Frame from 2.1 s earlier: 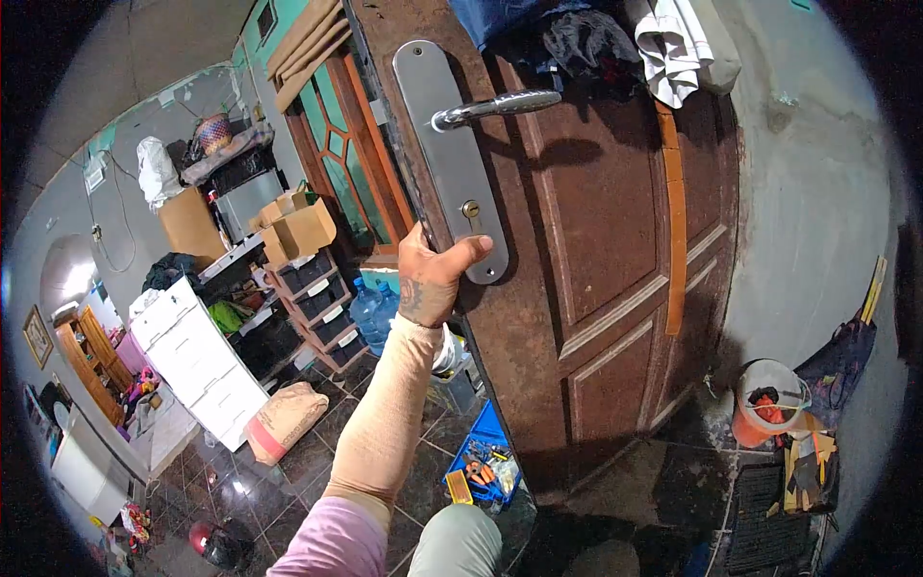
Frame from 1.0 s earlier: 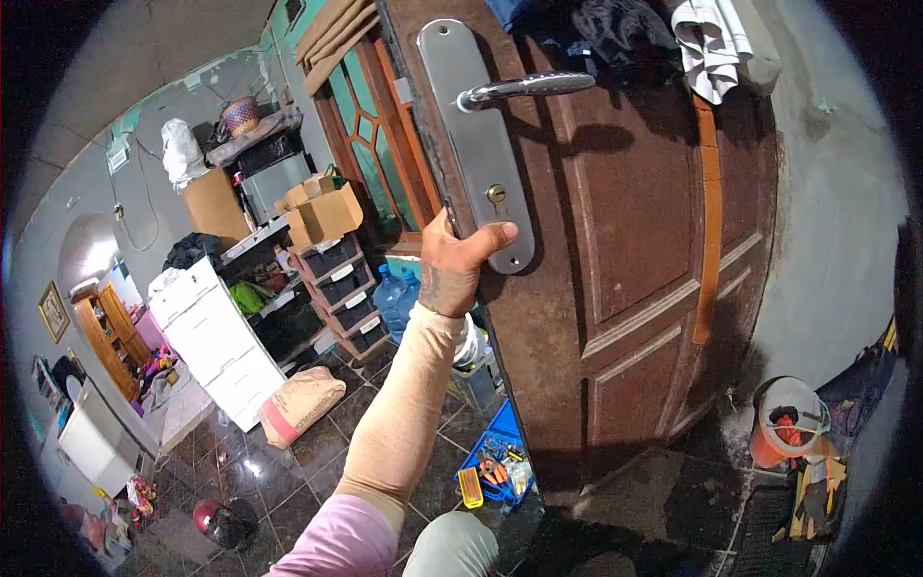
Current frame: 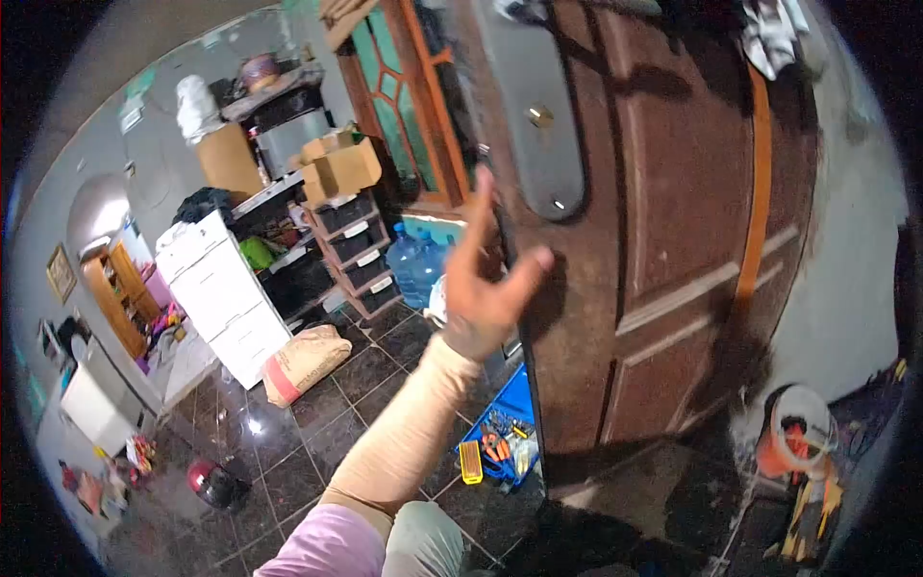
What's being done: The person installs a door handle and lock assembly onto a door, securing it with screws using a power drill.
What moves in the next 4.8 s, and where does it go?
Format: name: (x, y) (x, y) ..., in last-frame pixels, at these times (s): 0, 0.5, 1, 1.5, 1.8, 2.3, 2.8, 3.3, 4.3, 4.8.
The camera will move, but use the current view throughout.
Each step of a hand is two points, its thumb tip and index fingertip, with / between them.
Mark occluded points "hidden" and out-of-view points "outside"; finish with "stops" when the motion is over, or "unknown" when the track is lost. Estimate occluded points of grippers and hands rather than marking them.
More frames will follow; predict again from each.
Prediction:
left hand: (547, 254)/(479, 173) (509, 491)/(512, 486) outside outside outside outside outside outside outside outside

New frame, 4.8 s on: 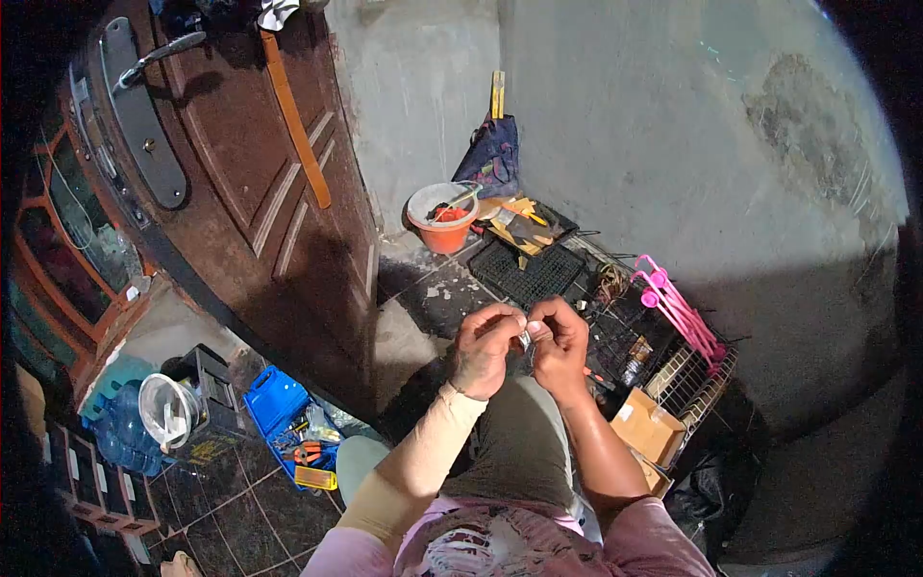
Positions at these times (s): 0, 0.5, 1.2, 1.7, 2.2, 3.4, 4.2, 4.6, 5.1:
blue cordless drill: hidden hidden hidden hidden hidden (520, 393) (535, 364) (476, 173) hidden
small plastic bag of screws: (525, 336) (514, 330) (504, 349) (493, 336) (479, 320) (538, 404) hidden hidden hidden
left hand: (517, 317)/(521, 318) (507, 335)/(516, 325) (500, 339)/(504, 337) (488, 317)/(492, 318) (472, 309)/(484, 302) (456, 415)/(460, 421) (410, 407)/(412, 407) (225, 274)/(244, 282) unknown
right hand: (529, 317)/(533, 325) (555, 320)/(545, 306) (508, 335)/(510, 333) (506, 323)/(509, 321) (498, 303)/(499, 306) (517, 420)/(526, 416) (524, 384)/(530, 373) (435, 219)/(420, 224) unknown

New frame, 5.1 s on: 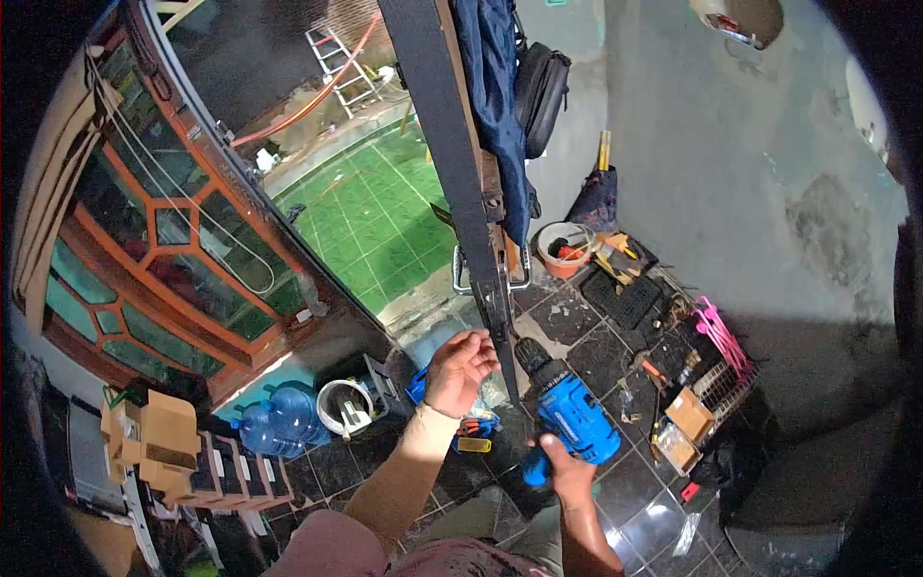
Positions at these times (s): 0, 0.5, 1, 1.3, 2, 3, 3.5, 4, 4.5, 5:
blue cordless drill: (574, 417) (513, 405) (507, 410) (500, 410) (494, 408) (497, 414) stops
small metal screw: (483, 335) (481, 304) (485, 297) (486, 295) (476, 299) (486, 299) stops
left hand: (472, 337)/(484, 333) (477, 310)/(484, 300) (480, 306)/(488, 292) (478, 306)/(487, 291) (464, 298)/(467, 277) (477, 289)/(489, 293) stops
right hand: (541, 437)/(554, 416) (483, 411)/(511, 410) (476, 406)/(513, 391) (470, 405)/(510, 389) (459, 407)/(500, 390) (459, 413)/(493, 397) stops

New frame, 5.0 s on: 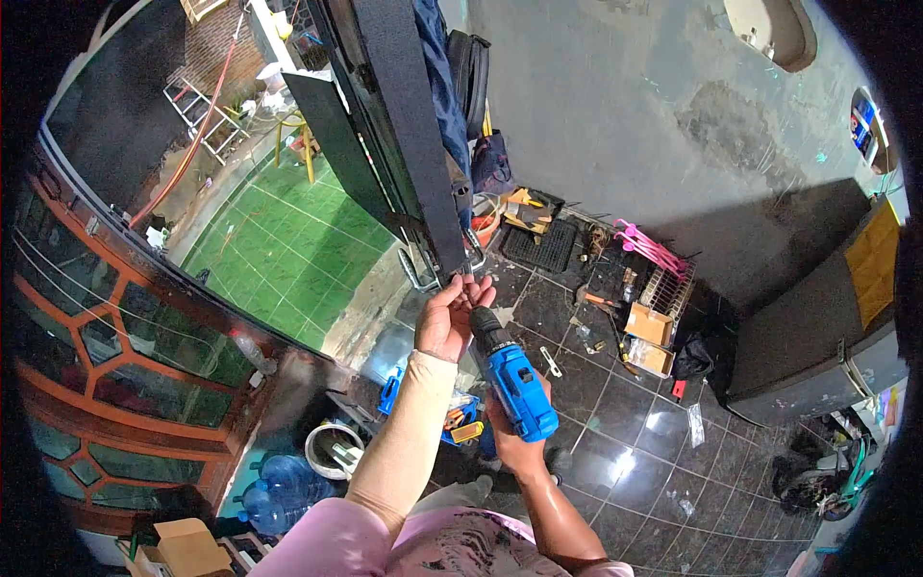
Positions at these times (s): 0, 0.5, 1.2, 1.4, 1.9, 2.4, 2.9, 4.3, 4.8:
blue cordless drill: (519, 389) (523, 397) (536, 416) (538, 416) (529, 423) (534, 410) (513, 420) (511, 394) (511, 394)
small metal screw: (466, 286) (468, 292) (478, 318) (478, 315) (473, 302) (465, 299) (467, 301) (461, 286) (459, 284)
left hand: (456, 277)/(463, 278) (463, 285)/(474, 287) (467, 304)/(476, 298) (464, 304)/(474, 300) (467, 302)/(475, 299) (460, 299)/(467, 293) (468, 302)/(472, 299) (450, 289)/(457, 284) (445, 289)/(455, 280)
right hand: (487, 406)/(511, 376) (492, 412)/(517, 382) (504, 431)/(530, 406) (503, 433)/(532, 421) (504, 439)/(537, 423) (496, 433)/(527, 412) (490, 433)/(526, 412) (474, 410)/(508, 392) (475, 408)/(513, 388)

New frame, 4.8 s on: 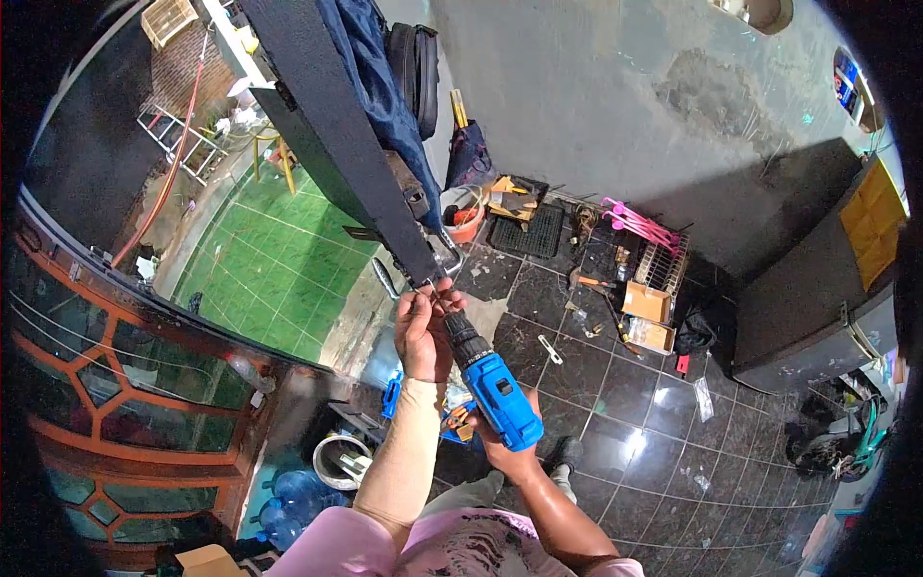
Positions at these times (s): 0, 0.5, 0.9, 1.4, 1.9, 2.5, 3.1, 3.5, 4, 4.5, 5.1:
blue cordless drill: (500, 400) (503, 395) (497, 397) (500, 396) (502, 396) (502, 395) (500, 391) (497, 391) (482, 393) (495, 398) (597, 464)
left hand: (420, 297)/(429, 287) (422, 294)/(430, 287) (424, 293)/(433, 288) (421, 296)/(429, 293) (417, 295)/(428, 293) (417, 296)/(425, 293) (416, 296)/(424, 292) (418, 297)/(425, 293) (417, 297)/(424, 296) (443, 349)/(450, 333) (455, 441)/(456, 435)
right hand: (464, 417)/(502, 393) (468, 418)/(498, 401) (459, 421)/(503, 401) (462, 412)/(500, 394) (464, 412)/(496, 392) (464, 413)/(493, 392) (464, 405)/(495, 384) (470, 404)/(495, 385) (485, 405)/(495, 372) (516, 404)/(514, 373) (587, 488)/(587, 471)

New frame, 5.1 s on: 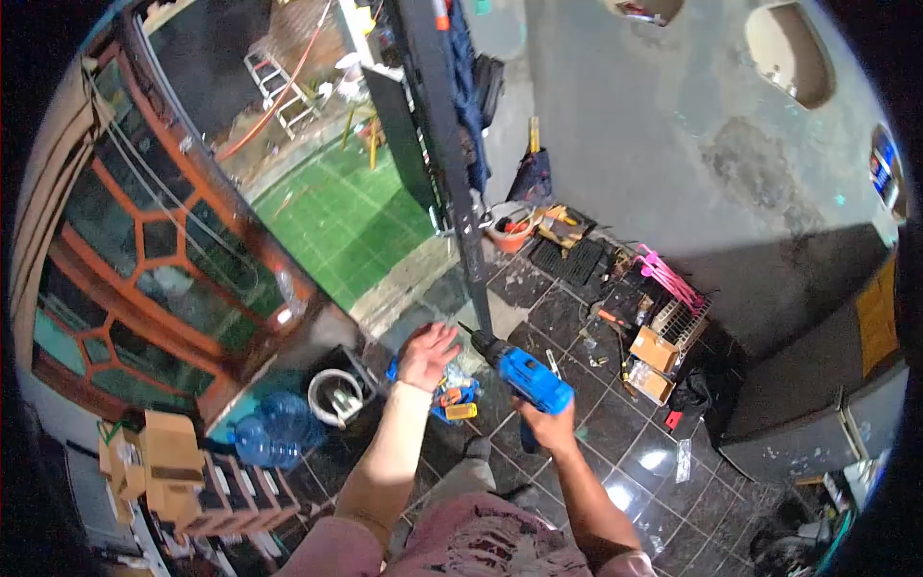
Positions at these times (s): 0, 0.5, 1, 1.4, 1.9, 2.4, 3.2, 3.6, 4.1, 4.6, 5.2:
wooden panel door with lever handle: (450, 180) (450, 180) (450, 180) (450, 180) (450, 180) (450, 180) (450, 180) (450, 180) (429, 157) (474, 140) (521, 97)
blue cordless drill: (532, 379) (602, 330) (612, 271) (631, 277) (592, 316) (532, 358) (461, 350) (444, 348) (486, 364) (542, 326) (595, 239)
left hand: (433, 327)/(436, 325) (523, 260)/(531, 257) (537, 222)/(543, 219) (554, 234)/(559, 233) (503, 269)/(510, 270) (430, 304)/(438, 302) (401, 278)/(402, 280) (408, 275)/(410, 277) (435, 242)/(437, 240) (493, 229)/(494, 227) (549, 198)/(550, 197)
right hand: (518, 399)/(523, 383) (583, 346)/(585, 336) (601, 287)/(598, 281) (625, 296)/(620, 288) (581, 337)/(579, 333) (515, 381)/(515, 367) (437, 364)/(449, 352) (427, 356)/(430, 350) (467, 371)/(474, 364) (522, 331)/(530, 328) (570, 239)/(585, 239)

